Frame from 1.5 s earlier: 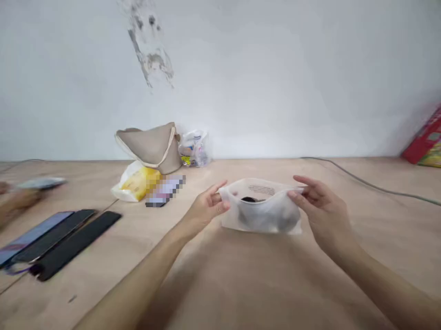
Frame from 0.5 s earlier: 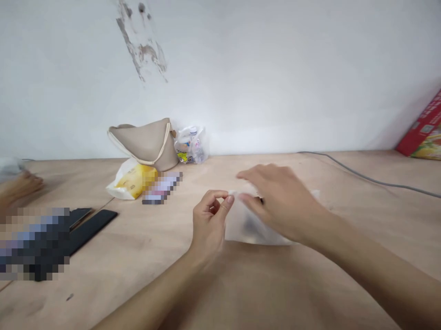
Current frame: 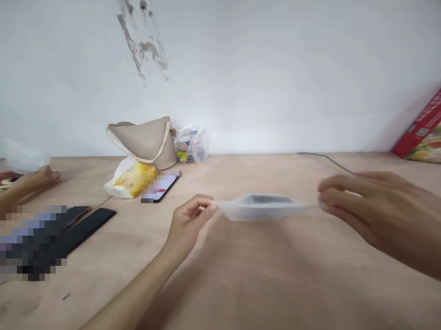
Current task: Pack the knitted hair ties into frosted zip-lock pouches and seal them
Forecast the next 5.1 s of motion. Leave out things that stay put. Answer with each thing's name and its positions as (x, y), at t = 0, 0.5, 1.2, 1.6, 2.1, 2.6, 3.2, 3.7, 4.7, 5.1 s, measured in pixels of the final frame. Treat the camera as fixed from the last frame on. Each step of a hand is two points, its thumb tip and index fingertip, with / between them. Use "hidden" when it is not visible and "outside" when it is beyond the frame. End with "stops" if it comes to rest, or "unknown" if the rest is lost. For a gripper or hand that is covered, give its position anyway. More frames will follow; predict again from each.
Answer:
frosted zip-lock pouch: (265, 208) (277, 257) (276, 260) (275, 262) (303, 271) (245, 257) (243, 251) (263, 244) (272, 239) (272, 230)
left hand: (212, 203)/(213, 207) (300, 264)/(280, 216) (278, 306)/(260, 222) (265, 304)/(251, 221) (231, 297)/(230, 238) (313, 297)/(308, 305) (311, 292)/(305, 292) (272, 273)/(269, 283) (239, 240)/(234, 206) (241, 237)/(236, 198)
right hand: (329, 205)/(318, 204) (269, 267)/(261, 225) (278, 304)/(282, 224) (287, 302)/(291, 226) (329, 297)/(328, 243) (304, 249)/(296, 243) (291, 251)/(281, 243) (308, 248)/(304, 238) (318, 239)/(301, 217) (317, 238)/(307, 222)

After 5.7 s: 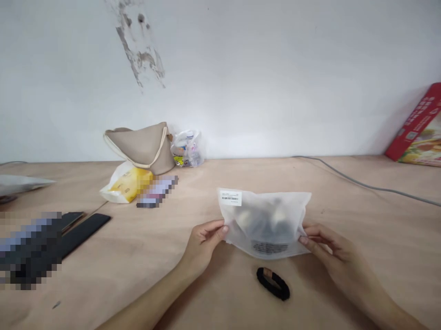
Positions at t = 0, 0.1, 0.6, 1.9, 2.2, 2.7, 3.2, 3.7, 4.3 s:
frosted zip-lock pouch: (265, 223) (267, 217) (261, 195) (252, 206) (247, 208) (243, 205) (254, 203) (235, 199) (245, 205)
olive knitted hair tie: hidden hidden hidden hidden (256, 230) (256, 230) (256, 230) (254, 231) (242, 201)
left hand: (231, 227)/(236, 222) (229, 224)/(233, 222) (219, 202)/(222, 204) (234, 207)/(237, 203) (222, 207)/(226, 206) (221, 206)/(223, 204) (232, 212)/(243, 206) (211, 206)/(224, 195) (219, 214)/(232, 197)
right hand: (299, 236)/(296, 242) (304, 235)/(300, 240) (301, 213)/(300, 213) (274, 242)/(259, 233) (281, 233)/(268, 227) (277, 225)/(268, 212) (284, 218)/(269, 212) (265, 232)/(251, 240) (256, 240)/(241, 244)

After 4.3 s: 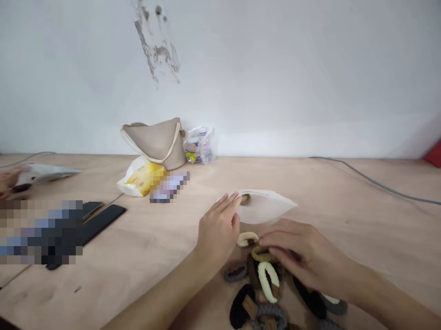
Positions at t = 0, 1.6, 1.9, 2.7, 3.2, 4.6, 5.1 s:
frosted zip-lock pouch: (260, 206) (264, 216) (266, 218) (269, 220) (270, 215) (266, 216) (263, 217)
olive knitted hair tie: (263, 253) (248, 208) (248, 208) (248, 208) (248, 208) hidden hidden
olive knitted hair tie: (289, 254) (289, 254) (267, 246) (254, 215) (254, 215) (254, 215) hidden
brown knitted hair tie: (305, 251) (305, 251) (305, 251) (305, 251) (305, 251) hidden (250, 208)
right hand: (273, 246)/(256, 248) (274, 243)/(268, 250) (281, 263)/(278, 274) (281, 283)/(270, 282) (339, 298)/(325, 284) unknown

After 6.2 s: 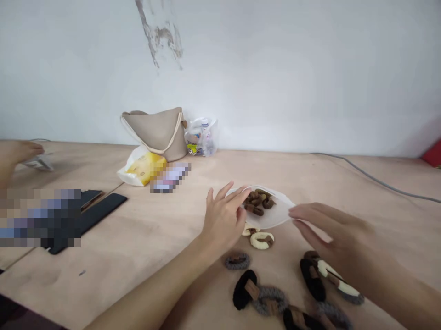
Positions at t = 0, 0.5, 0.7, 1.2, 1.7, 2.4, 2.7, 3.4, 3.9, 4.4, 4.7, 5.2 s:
frosted zip-lock pouch: (266, 207) (273, 207) (272, 207) (272, 209) (270, 207) (267, 205) (268, 205) (269, 191) (270, 201) (271, 198) (277, 198) (277, 198)
black knitted hair tie: (245, 289) (245, 289) (245, 289) (245, 289) (245, 289) (245, 289) (245, 289) (245, 289) (245, 289) (245, 289) (242, 288) (289, 201)
gray knitted hair tie: (237, 261) (237, 261) (237, 261) (237, 261) (237, 261) (237, 261) (237, 261) (237, 261) (234, 257) (258, 189) stops
gray knitted hair tie: (269, 300) (269, 300) (269, 300) (269, 300) (269, 300) (269, 300) (269, 300) (269, 300) (269, 300) (269, 300) (268, 296) (266, 291)
cream knitted hair tie: (337, 279) (337, 279) (337, 279) (337, 279) (323, 249) (258, 205) (258, 205) hidden hidden hidden hidden hidden
cream knitted hair tie: (262, 240) (262, 240) (262, 240) (262, 240) (262, 240) (257, 238) (265, 238) (275, 203) stops
cream knitted hair tie: (249, 232) (249, 232) (249, 232) (249, 232) (249, 232) (249, 232) (249, 232) (256, 215) (259, 186) hidden hidden hidden
brown knitted hair tie: (314, 261) (321, 261) (324, 248) (268, 199) (268, 199) hidden hidden hidden hidden hidden hidden hidden
right hand: (303, 224)/(292, 222) (324, 255)/(312, 246) (322, 248)/(317, 247) (311, 243)/(294, 240) (329, 252)/(323, 258) (274, 253)/(262, 257) (277, 249)/(269, 258) (268, 223)/(258, 224) (248, 271)/(242, 277) (272, 241)/(256, 240) (238, 285)/(238, 296) (276, 267)/(272, 275)

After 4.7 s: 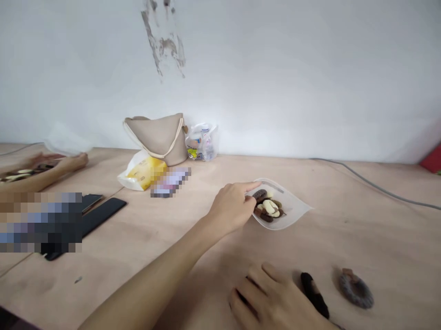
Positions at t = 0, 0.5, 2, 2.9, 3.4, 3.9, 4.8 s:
frosted zip-lock pouch: (277, 204) (277, 205) (281, 204) (281, 205) (274, 205) (280, 205) (282, 219)
black knitted hair tie: (243, 299) (289, 208) (289, 208) (289, 208) (289, 208) (289, 208) hidden
gray knitted hair tie: (269, 308) (266, 302) (268, 194) hidden hidden hidden hidden
gray knitted hair tie: outside outside outside outside (279, 198) (270, 195) hidden
gray knitted hair tie: (356, 288) (356, 288) (356, 288) (356, 288) (356, 288) (334, 238) hidden
left hand: (247, 200)/(262, 184) (247, 198)/(264, 184) (248, 199)/(266, 184) (250, 199)/(266, 184) (252, 199)/(270, 184) (250, 200)/(268, 184) (243, 193)/(242, 200)
right hand: (238, 296)/(238, 308) (277, 276)/(273, 285) (299, 286)/(280, 279) (313, 258)/(306, 257) (318, 228)/(297, 221) (322, 233)/(314, 219) (336, 202)/(329, 201)

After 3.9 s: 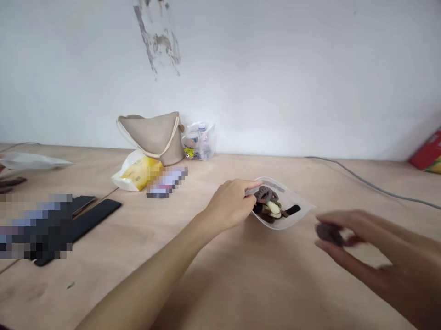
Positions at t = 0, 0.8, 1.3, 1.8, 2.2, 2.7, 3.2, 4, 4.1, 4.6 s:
frosted zip-lock pouch: (277, 204) (279, 218) (254, 220) (286, 254) (280, 244) (281, 244) (281, 245) (290, 255) (292, 256) (259, 233)
left hand: (247, 199)/(265, 183) (240, 193)/(240, 199) (234, 196)/(236, 201) (243, 196)/(238, 178) (302, 249)/(283, 209) (296, 276)/(269, 214) (292, 281)/(269, 215) (250, 238)/(249, 214) (256, 249)/(254, 219) (311, 269)/(306, 275)
right hand: (317, 230)/(310, 217) (330, 200)/(324, 198) (257, 188)/(252, 196) (317, 232)/(313, 191) (264, 252)/(259, 217) (276, 283)/(293, 219) (279, 278)/(291, 216) (323, 242)/(312, 230) (326, 242)/(314, 239) (296, 239)/(292, 220)

